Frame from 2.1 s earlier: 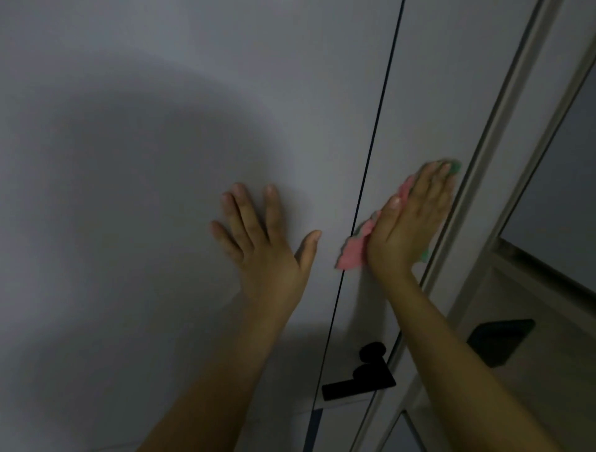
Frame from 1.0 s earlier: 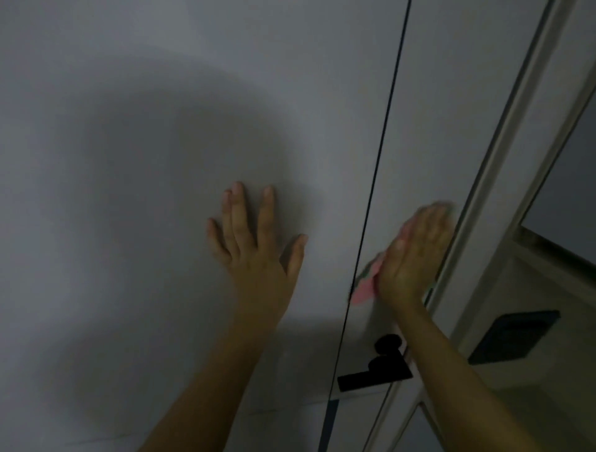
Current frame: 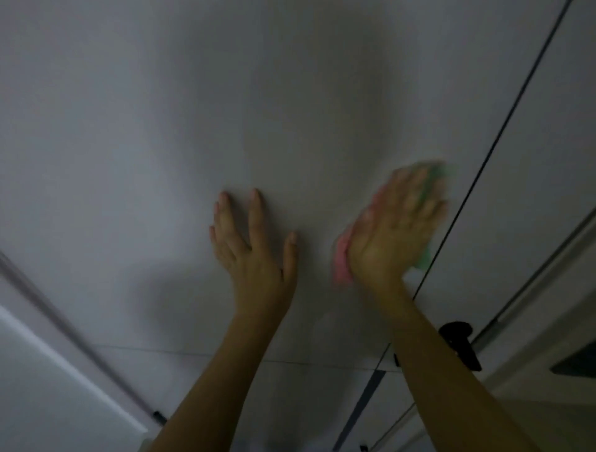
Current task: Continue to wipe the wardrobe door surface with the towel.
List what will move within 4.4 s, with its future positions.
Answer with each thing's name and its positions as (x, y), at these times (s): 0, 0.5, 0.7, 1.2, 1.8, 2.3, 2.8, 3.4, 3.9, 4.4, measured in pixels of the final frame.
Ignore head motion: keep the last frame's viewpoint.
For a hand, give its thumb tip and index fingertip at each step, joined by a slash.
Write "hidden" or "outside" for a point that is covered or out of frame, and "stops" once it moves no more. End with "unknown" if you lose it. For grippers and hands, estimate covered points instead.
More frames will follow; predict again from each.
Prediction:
pink and green towel: (389, 228) (308, 237) (298, 216) (224, 203) (206, 304) (152, 293) (116, 299) (166, 294) (226, 298) (317, 303)
left hand: (290, 228)/(250, 193) (230, 233)/(191, 201) (191, 237)/(154, 201) (141, 252)/(110, 216) (114, 311)/(95, 275) (61, 308)/(24, 284) (48, 309)/(9, 289) (52, 309)/(7, 292) (139, 328)/(115, 294) (241, 319)/(228, 288)
right hand: (375, 201)/(414, 162) (279, 229)/(276, 187) (286, 192)/(300, 147) (205, 179)/(223, 134) (174, 295)/(162, 269) (121, 290)/(97, 268) (86, 300)/(59, 281) (133, 286)/(119, 257) (199, 288)/(196, 263) (303, 298)/(328, 274)

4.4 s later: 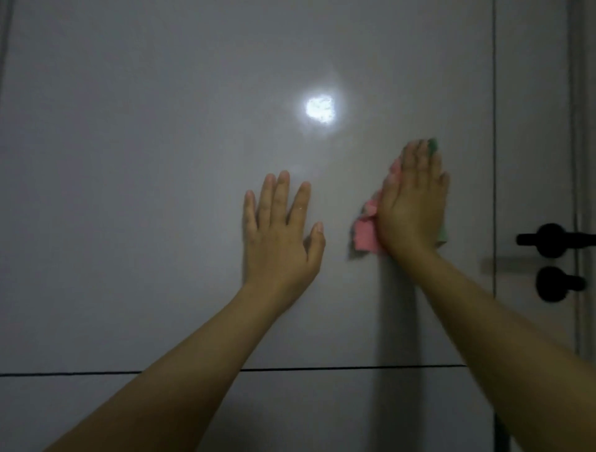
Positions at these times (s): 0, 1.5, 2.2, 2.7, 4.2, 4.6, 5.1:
pink and green towel: (402, 205) (502, 211) (495, 323) (507, 376) (398, 307) (214, 377) (72, 426)
left hand: (316, 221)/(299, 180) (420, 207)/(396, 168) (424, 231)/(403, 191) (449, 335)/(432, 288) (229, 361)/(213, 308) (116, 411)/(84, 372) outside
right hand: (393, 178)/(414, 146) (509, 181)/(539, 160) (480, 287)/(491, 253) (517, 344)/(546, 325) (370, 283)/(375, 241) (175, 376)/(153, 334) (12, 437)/outside

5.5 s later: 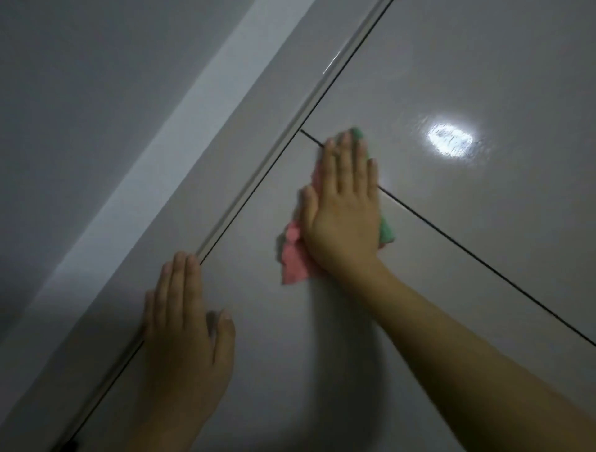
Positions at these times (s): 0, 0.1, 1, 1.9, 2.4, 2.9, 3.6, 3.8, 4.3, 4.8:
pink and green towel: (333, 214) (265, 293) (362, 313) outside outside outside outside outside outside outside
left hand: (223, 311)/(191, 256) (216, 320)/(186, 266) (159, 377)/(124, 328) (101, 432)/(89, 381) (90, 442)/(84, 390) outside/(58, 415) outside/(42, 428) outside/(44, 436) outside/(35, 446) outside/(36, 422)
right hand: (307, 185)/(332, 142) (228, 278)/(231, 230) (343, 294)/(348, 252) outside outside outside outside outside outside outside

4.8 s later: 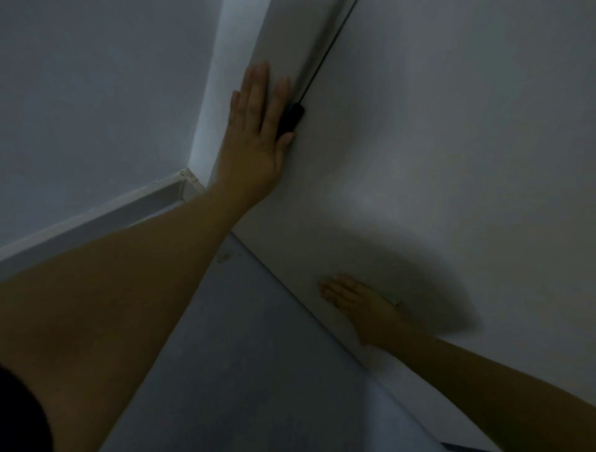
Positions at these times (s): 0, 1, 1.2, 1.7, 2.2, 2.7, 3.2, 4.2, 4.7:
pink and green towel: (372, 306) (539, 197) (415, 276) outside hidden outside outside outside (510, 306)
left hand: (283, 122)/(270, 76) (396, 138)/(380, 79) (415, 166)/(410, 108) (583, 69)/outside outside outside outside (519, 275)/(507, 215) (416, 264)/(403, 219)
right hand: (347, 335)/(319, 282) (521, 180)/(554, 119) (413, 281)/(398, 238) outside unknown

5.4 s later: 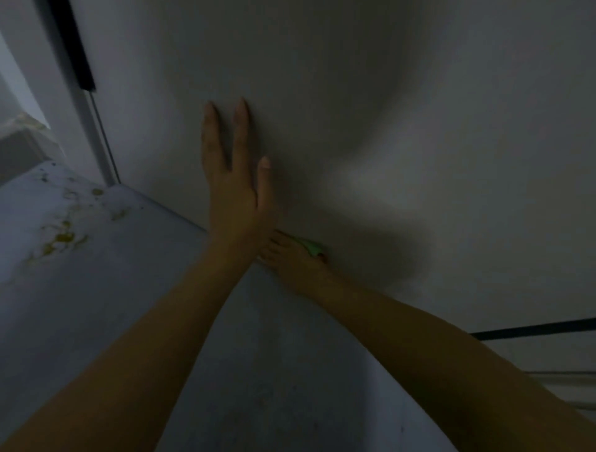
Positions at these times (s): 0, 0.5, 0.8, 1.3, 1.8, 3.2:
pink and green towel: (305, 253) (415, 305) (481, 246) (435, 262) (493, 251) hidden
left hand: (261, 150)/(232, 103) (320, 180)/(275, 136) (404, 185)/(363, 122) (440, 163)/(393, 101) (536, 170)/(531, 76) unknown
right hand: (265, 242)/(252, 215) (402, 316)/(373, 290) (460, 230)/(495, 192) (404, 260)/(422, 212) (471, 233)/(516, 197) unknown

